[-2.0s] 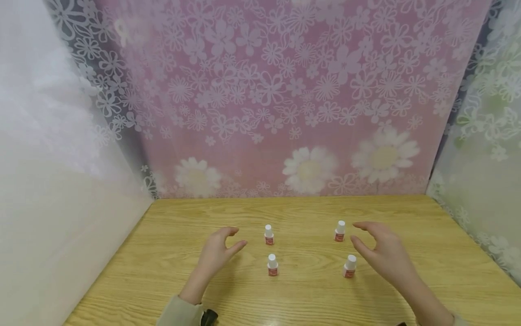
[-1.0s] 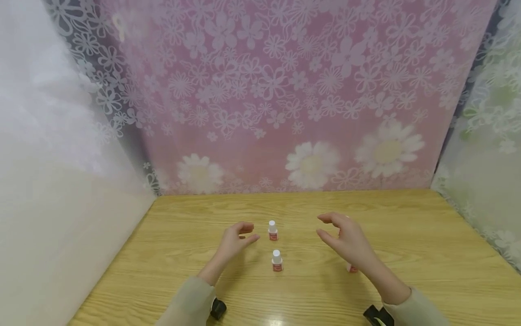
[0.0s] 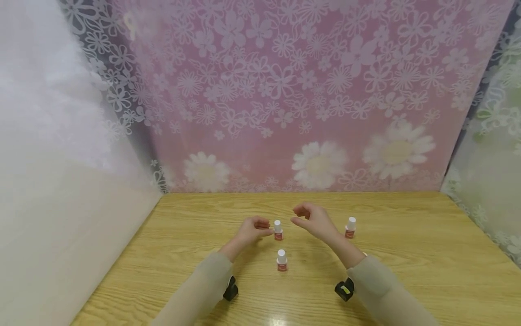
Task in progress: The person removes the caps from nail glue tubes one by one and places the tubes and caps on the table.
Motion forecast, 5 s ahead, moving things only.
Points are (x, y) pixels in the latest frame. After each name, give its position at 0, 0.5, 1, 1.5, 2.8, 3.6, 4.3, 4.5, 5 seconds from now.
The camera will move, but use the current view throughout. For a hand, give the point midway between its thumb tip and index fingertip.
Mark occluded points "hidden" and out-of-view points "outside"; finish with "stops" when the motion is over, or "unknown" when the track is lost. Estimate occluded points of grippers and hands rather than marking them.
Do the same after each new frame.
left hand: (277, 225) (282, 227) (284, 229) stops
right hand: (297, 214) (287, 216) (282, 220) stops

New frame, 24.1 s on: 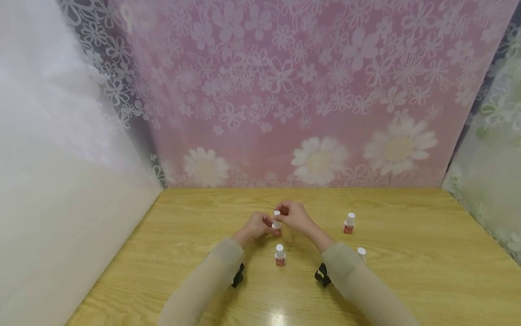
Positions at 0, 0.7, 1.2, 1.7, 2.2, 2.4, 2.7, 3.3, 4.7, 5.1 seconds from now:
white nail glue cap with brush: (277, 215) (278, 210) (279, 208) (279, 209) (279, 209) (278, 209) (278, 210) (282, 206) (288, 201) (289, 201)
right hand: (280, 213) (281, 209) (282, 207) (282, 208) (282, 208) (281, 208) (281, 209) (285, 205) (295, 197) (296, 198)

